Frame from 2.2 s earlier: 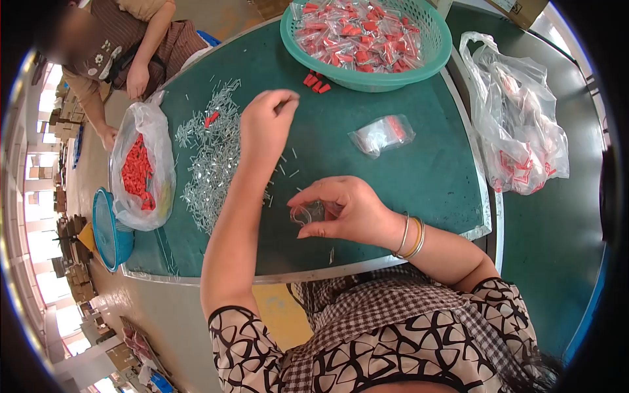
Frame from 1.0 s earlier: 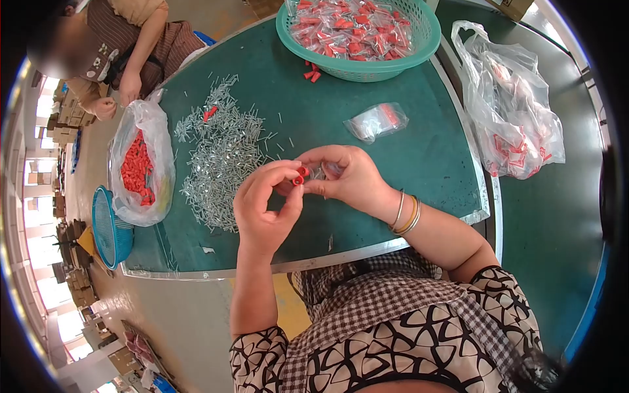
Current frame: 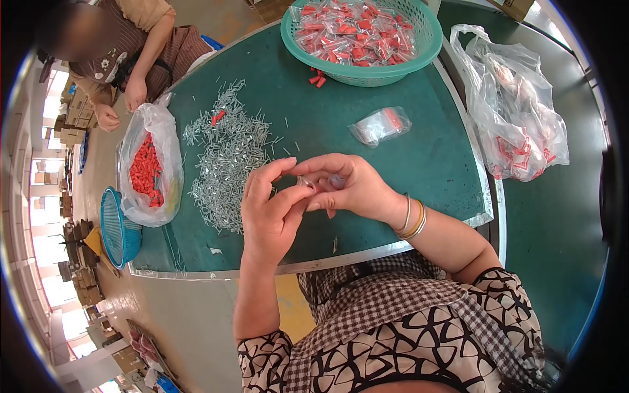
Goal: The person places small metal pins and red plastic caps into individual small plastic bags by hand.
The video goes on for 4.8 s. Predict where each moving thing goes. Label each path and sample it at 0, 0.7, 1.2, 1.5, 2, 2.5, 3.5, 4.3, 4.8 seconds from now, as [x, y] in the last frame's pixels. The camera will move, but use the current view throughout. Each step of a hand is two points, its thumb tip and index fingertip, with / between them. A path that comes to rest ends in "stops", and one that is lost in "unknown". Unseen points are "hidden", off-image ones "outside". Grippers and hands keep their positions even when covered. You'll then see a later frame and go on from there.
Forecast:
small clear plastic zip bag: [314, 183] [314, 195] [313, 190] [312, 191] [309, 204] stops
red plastic cap: [319, 189] [322, 197] [317, 192] [313, 193] [310, 205] stops
left hand: [305, 195]/[306, 187] [302, 206]/[305, 196] [207, 122]/[209, 117] [219, 109]/[219, 106] [296, 115]/[296, 111] [230, 174]/[226, 171] [222, 192]/[219, 182] [224, 193]/[219, 187] [227, 188]/[224, 183]
right hand: [307, 205]/[292, 175] [306, 215]/[295, 184] [307, 210]/[297, 181] [305, 209]/[297, 181] [302, 222]/[291, 194] [302, 225]/[292, 203] [305, 218]/[293, 196] [301, 219]/[294, 197] [304, 222]/[293, 201]

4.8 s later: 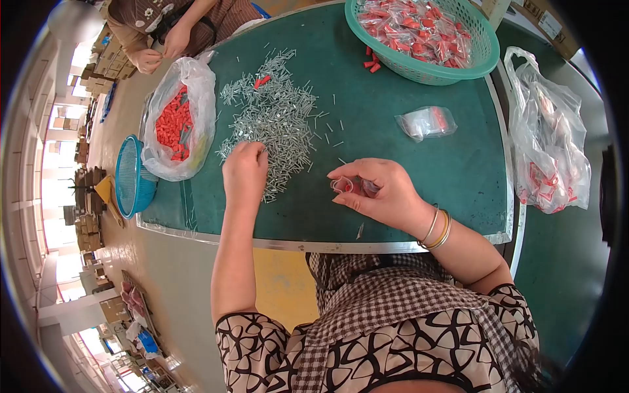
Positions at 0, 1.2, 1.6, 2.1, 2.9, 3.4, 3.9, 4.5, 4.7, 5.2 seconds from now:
small clear plastic zip bag: [346, 186] [345, 184] [344, 184] [350, 185] [359, 179] [360, 163] [352, 178] [337, 192] [331, 190] [330, 180]
red plastic cap: [347, 187] [346, 185] [345, 185] [351, 187] [361, 191] [357, 192] [353, 192] [338, 194] [331, 193] hidden
few small metal pins: hidden [254, 150] [260, 153] [336, 186] [356, 185] [352, 187] [348, 188] hidden hidden hidden
left hand: [261, 153]/[259, 147] [255, 152]/[256, 148] [253, 152]/[255, 148] [332, 186]/[329, 179] [326, 182]/[322, 169] [316, 174]/[318, 167] [348, 206]/[322, 162] [336, 200]/[339, 188] [324, 195]/[327, 187] [327, 188]/[330, 178]
right hand: [340, 200]/[334, 177] [338, 198]/[332, 177] [338, 200]/[332, 177] [338, 207]/[333, 177] [360, 170]/[338, 160] [355, 167]/[341, 148] [353, 178]/[334, 160] [335, 206]/[319, 178] [337, 210]/[320, 176] [342, 194]/[332, 170]

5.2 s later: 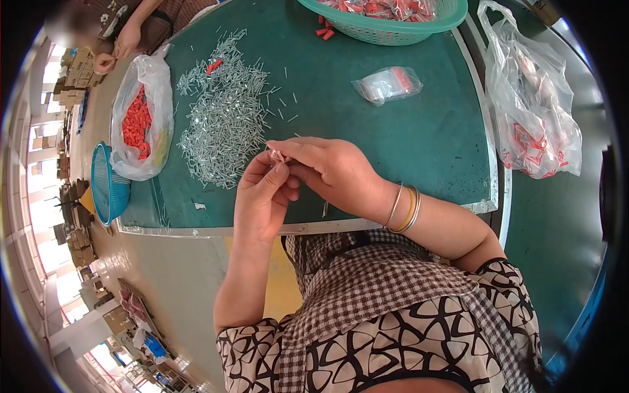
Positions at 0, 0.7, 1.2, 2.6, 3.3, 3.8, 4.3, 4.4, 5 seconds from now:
small clear plastic zip bag: [278, 157] [222, 136] [262, 149] [264, 157] [289, 183] [301, 135] [296, 149] [294, 151] [276, 158]
red plastic cap: hidden hidden hidden hidden hidden [309, 155] [311, 165] [299, 162] [283, 162]
red plastic cap: hidden [217, 140] [259, 148] [270, 188] stops
left hand: [276, 166]/[279, 155] [218, 142]/[214, 132] [256, 154]/[254, 140] [264, 161]/[265, 146] [274, 174]/[293, 138] [294, 171]/[289, 141] [290, 155]/[294, 146] [286, 152]/[289, 143] [261, 159]/[261, 150]
right hand: [293, 171]/[276, 146] [298, 169]/[284, 141] [295, 162]/[292, 144] [308, 151]/[305, 150] [297, 188]/[287, 173] [301, 128]/[305, 129] [296, 147]/[299, 149] [294, 144]/[291, 146] [290, 160]/[287, 155]

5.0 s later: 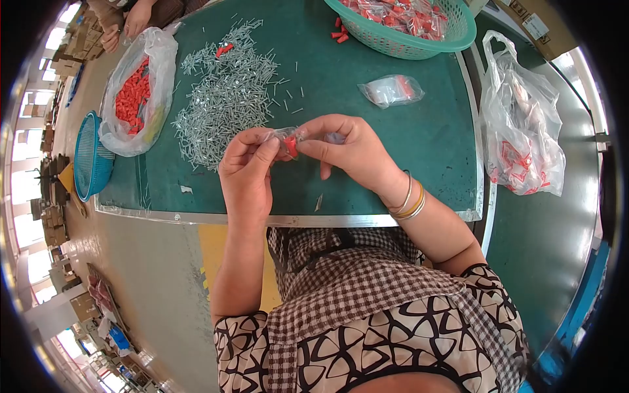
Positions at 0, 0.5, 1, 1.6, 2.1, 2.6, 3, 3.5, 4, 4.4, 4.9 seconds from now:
small clear plastic zip bag: [284, 141] [286, 131] [298, 118] [271, 139] [272, 142] [276, 137] [292, 102] [296, 107] [292, 126] [288, 142] [287, 144]
red plastic cap: [291, 146] [297, 138] [308, 118] [282, 136] [279, 142] [284, 134] [300, 94] [305, 111] [297, 133] [293, 146] [292, 147]
red plastic cap: [264, 177] [264, 177] [264, 177] hidden hidden hidden hidden hidden [259, 165] [258, 143] [268, 148]
few small metal pins: hidden [287, 137] [298, 123] [273, 143] hidden hidden hidden hidden hidden hidden hidden
left hand: [269, 140]/[270, 132] [259, 139]/[269, 132] [224, 169]/[228, 161] [263, 158]/[270, 149] [267, 154]/[271, 140] [270, 150]/[275, 137] [263, 143]/[268, 128] [247, 181]/[240, 167] [256, 172]/[253, 161] [254, 151]/[250, 139] [260, 154]/[262, 143]
right hand: [299, 144]/[295, 140] [305, 129]/[301, 136] [309, 114]/[317, 112] [273, 129]/[282, 133] [272, 135]/[279, 138] [279, 140]/[287, 137] [301, 98]/[308, 88] [312, 110]/[300, 119] [303, 136]/[292, 130] [300, 146]/[288, 139] [299, 146]/[286, 142]

